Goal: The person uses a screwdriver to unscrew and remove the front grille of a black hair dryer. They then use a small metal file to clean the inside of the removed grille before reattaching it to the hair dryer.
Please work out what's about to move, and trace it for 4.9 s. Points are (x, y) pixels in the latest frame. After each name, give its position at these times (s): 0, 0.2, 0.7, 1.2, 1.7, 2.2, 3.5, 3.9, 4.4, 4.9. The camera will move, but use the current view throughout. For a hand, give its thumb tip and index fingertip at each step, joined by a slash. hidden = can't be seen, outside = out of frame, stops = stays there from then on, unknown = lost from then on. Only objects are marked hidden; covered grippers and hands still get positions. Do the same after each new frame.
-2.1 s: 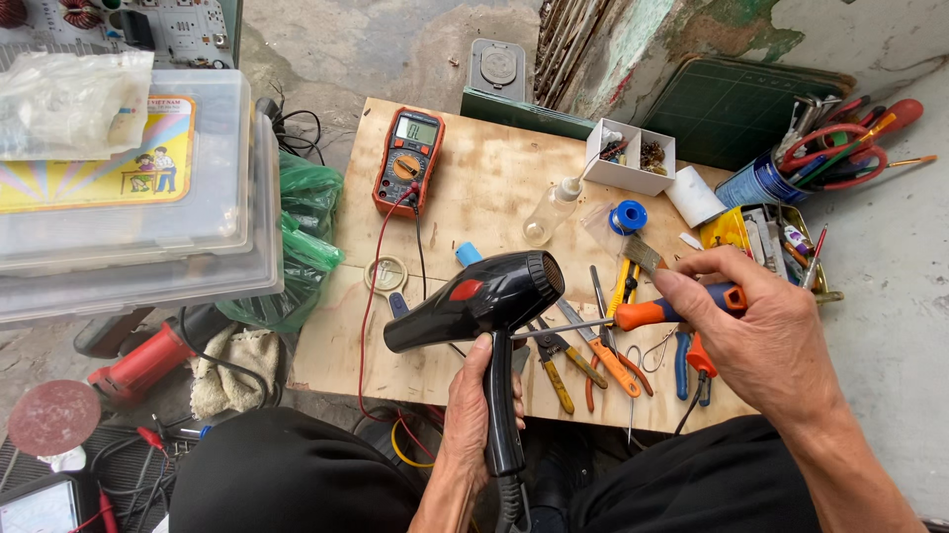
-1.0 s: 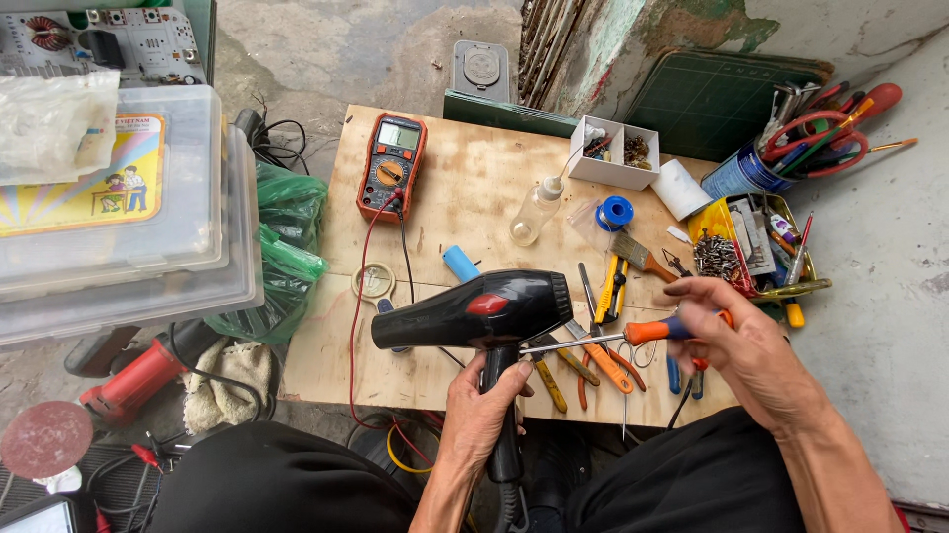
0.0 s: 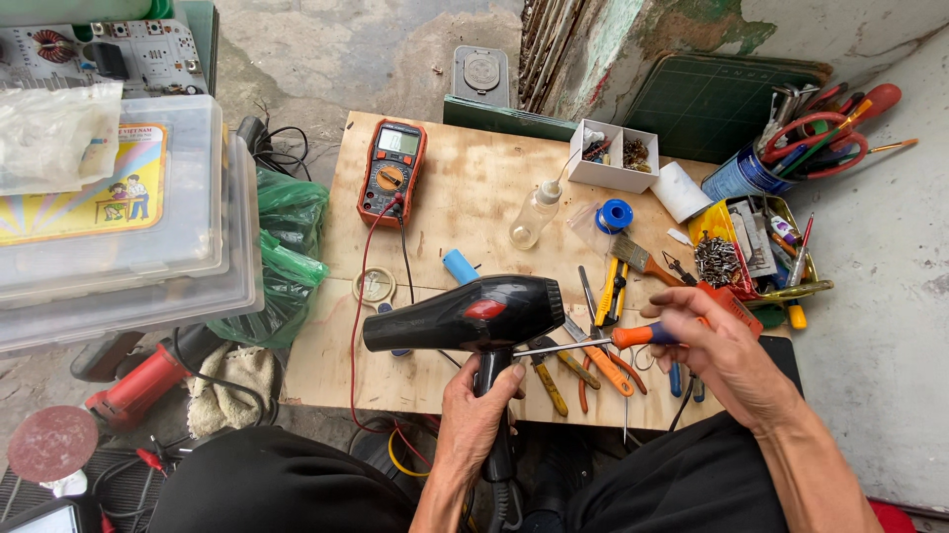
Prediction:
orange and blue screwdriver: (624, 338) (627, 346) (622, 339) (623, 345) (619, 339) (615, 344) (614, 355) (614, 356) (676, 347) (638, 435)
left hand: (518, 367)/(513, 375) (520, 368)/(514, 377) (517, 368)/(511, 378) (519, 372)/(514, 380) (514, 370)/(508, 373) (511, 372)/(497, 373) (505, 378)/(485, 395) (509, 377)/(485, 393) (495, 346)/(500, 366) (471, 334)/(488, 363)
right hand: (667, 313)/(650, 302) (659, 308)/(649, 327) (657, 332)/(647, 309) (655, 309)/(654, 328) (650, 331)/(645, 310) (643, 316)/(644, 330) (632, 343)/(640, 358) (632, 338)/(651, 367) (712, 340)/(716, 342) (678, 422)/(684, 416)

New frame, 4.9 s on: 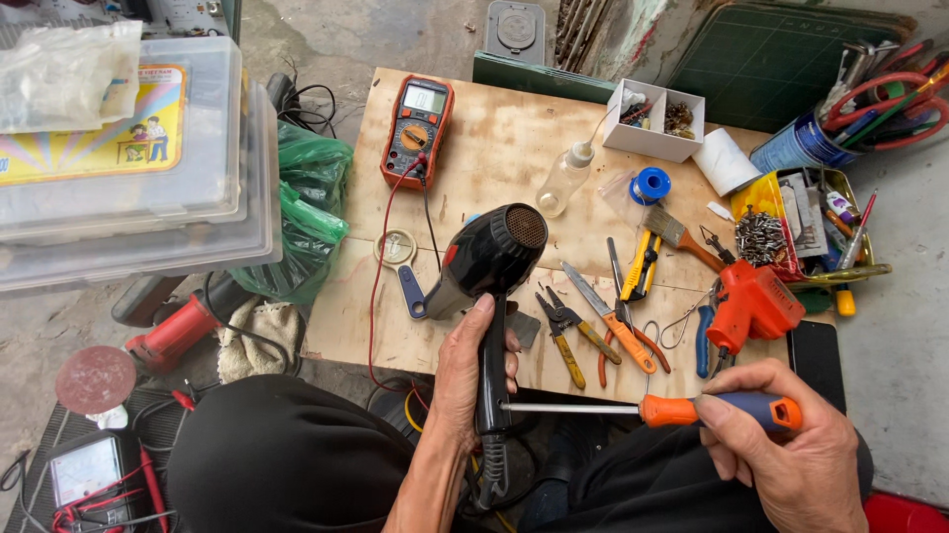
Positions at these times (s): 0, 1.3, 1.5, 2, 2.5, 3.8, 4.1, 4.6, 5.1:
orange and blue screwdriver: (657, 410) (626, 377) (627, 384) (619, 387) (618, 386) (617, 388) (615, 390) (614, 385) (614, 382)
left hand: (488, 298)/(505, 328) (510, 319)/(507, 325) (515, 320)/(503, 328) (515, 320)/(502, 323) (517, 321)/(501, 327) (513, 315)/(497, 322) stops
right hand: (701, 399)/(708, 394) (664, 356)/(658, 341) (657, 343)/(655, 358) (645, 362)/(648, 368) (654, 368)/(645, 353) (648, 356)/(648, 377) (641, 357)/(642, 378) (646, 356)/(643, 356) (640, 371)/(641, 362)

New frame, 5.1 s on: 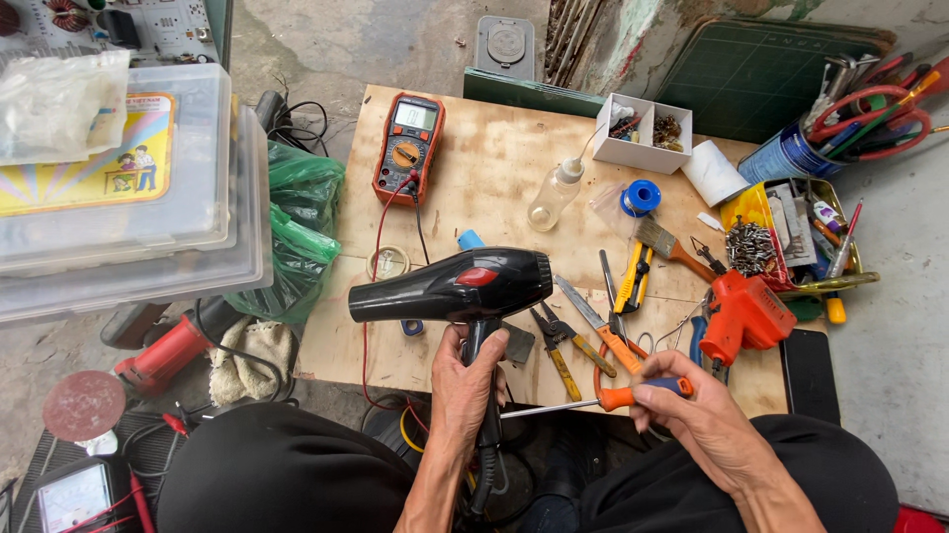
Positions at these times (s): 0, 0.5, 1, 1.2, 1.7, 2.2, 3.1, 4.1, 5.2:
orange and blue screwdriver: (609, 398) (610, 401) (613, 404) (610, 403) (606, 400) (605, 402) (602, 402) (600, 403) (601, 432)
left hand: (502, 331)/(486, 341) (505, 334)/(491, 339) (507, 336)/(494, 341) (502, 334)/(487, 341) (502, 336)/(488, 340) (502, 335)/(487, 340) (493, 335)/(480, 339) (464, 328)/(476, 345) (465, 337)/(474, 353)
right hand: (635, 387)/(637, 377) (633, 375)/(637, 385) (631, 367)/(643, 396) (636, 389)/(636, 375) (628, 383)/(633, 386) (630, 388)/(632, 382) (634, 396)/(632, 373) (617, 373)/(633, 400) (607, 447)/(617, 417)

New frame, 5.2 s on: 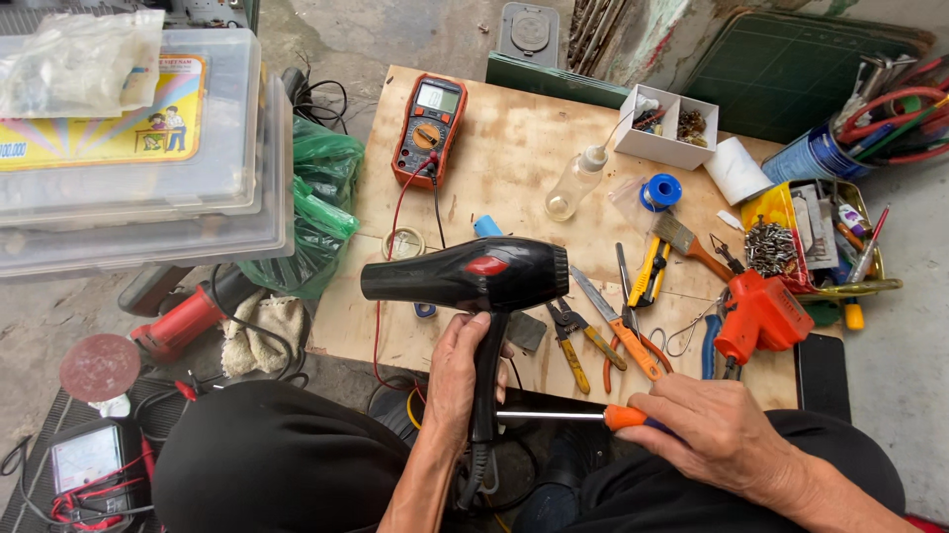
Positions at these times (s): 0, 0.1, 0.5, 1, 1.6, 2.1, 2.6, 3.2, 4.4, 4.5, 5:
black hair dryer: (482, 278) (485, 276) (497, 277) (499, 277) (490, 281) (486, 277) (482, 288) (491, 280) (602, 133) (610, 118) (739, 119)
orange and blue screwdriver: (615, 417) (616, 419) (616, 427) (615, 427) (598, 418) (582, 418) (580, 427) hidden hidden hidden (609, 302)
left hand: (482, 316)/(490, 333) (486, 312)/(491, 333) (496, 313)/(506, 329) (499, 315)/(503, 336) (492, 318)/(496, 334) (489, 315)/(495, 329) (485, 328)/(491, 343) (510, 350)/(499, 325) (523, 397)/(544, 365) (582, 455)/(593, 401) (397, 415)/(401, 427)
right hand: (621, 433)/(633, 403) (619, 435)/(626, 418) (609, 445)/(615, 440) (599, 444)/(622, 441) (589, 426)/(591, 413) (581, 429)/(595, 429) (581, 438)/(582, 435) (561, 298)/(567, 295) (628, 218)/(575, 250) (635, 205)/(579, 226) (756, 105)/(725, 65)

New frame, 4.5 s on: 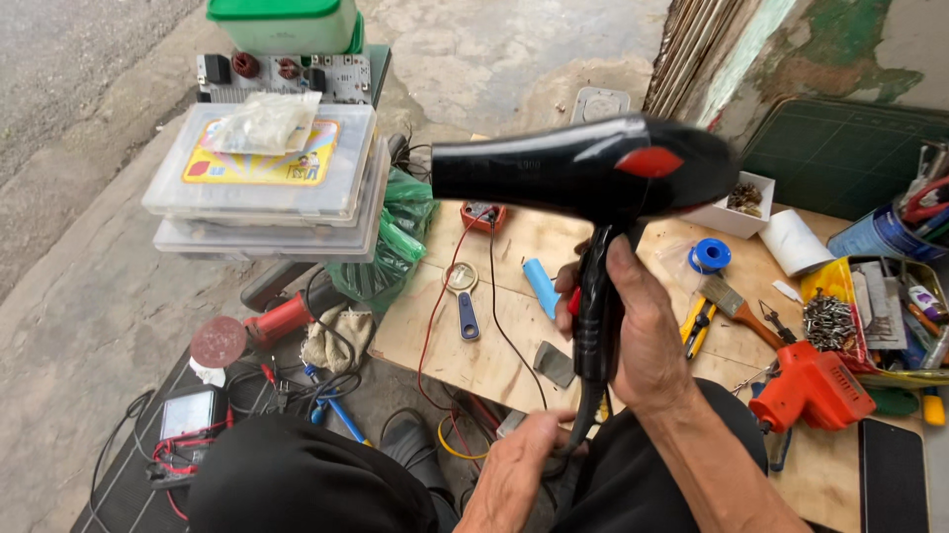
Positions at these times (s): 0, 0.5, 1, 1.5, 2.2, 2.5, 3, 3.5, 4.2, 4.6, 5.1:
black hair dryer: (605, 175) (695, 178) (670, 178) (707, 181) (693, 178) (703, 179) (744, 188) (804, 281) (780, 301) (786, 291) (776, 172)
left hand: (563, 453)/(587, 417) (426, 415)/(427, 429) (457, 454)/(447, 462) (491, 458)/(484, 464) (493, 468)/(500, 463) (482, 438)/(488, 410) (438, 457)/(455, 449) (476, 446)/(487, 434) (460, 455)/(470, 446) (467, 453)/(477, 445) (460, 438)/(473, 433)
right hand: (621, 243)/(581, 259) (695, 167)/(690, 139) (664, 197)/(654, 184) (659, 225)/(678, 193) (673, 231)/(697, 199) (693, 236)/(700, 197) (781, 256)/(750, 224) (825, 264)/(793, 240) (818, 263)/(779, 234) (822, 257)/(792, 249) (779, 261)/(762, 220)

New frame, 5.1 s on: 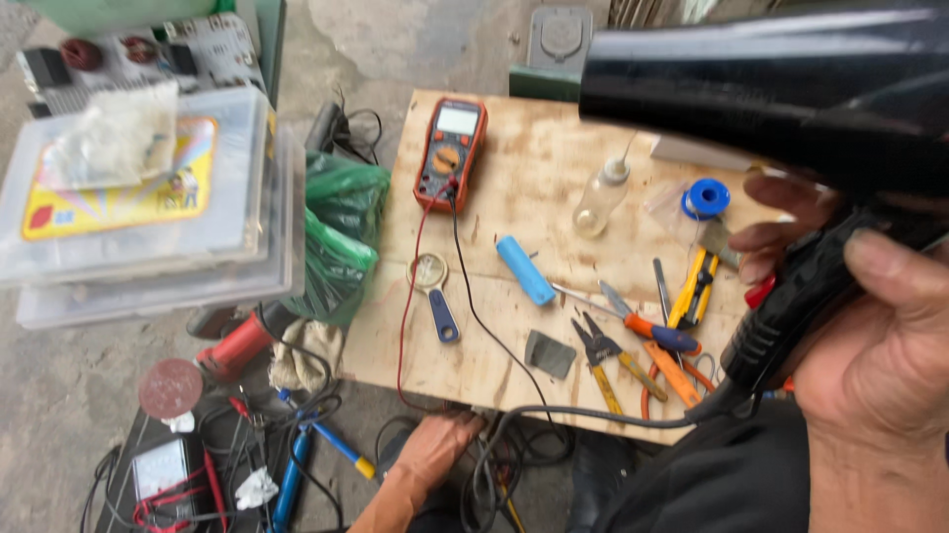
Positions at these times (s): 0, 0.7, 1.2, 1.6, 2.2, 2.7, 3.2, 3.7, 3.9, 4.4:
black hair dryer: (838, 118) (813, 106) (735, 94) (632, 73) (669, 86) (655, 86) (681, 88) (714, 134) (694, 138) (660, 157)
left hand: (464, 437)/(477, 430) (481, 435)/(464, 451) (447, 442)/(439, 458) (601, 376)/(579, 351) (641, 342)/(640, 329) (629, 326)/(618, 327) (606, 313)/(611, 290) (395, 94)/(450, 94) (397, 108)/(447, 107) (395, 140)/(446, 141)
right hand: (857, 255)/(811, 184) (778, 225)/(733, 159) (713, 205)/(655, 185) (631, 193)/(543, 174) (642, 176)/(616, 177) (630, 160)/(618, 186) (616, 176)/(604, 169) (654, 224)/(643, 212) (642, 229)/(629, 220) (626, 247)/(627, 233)

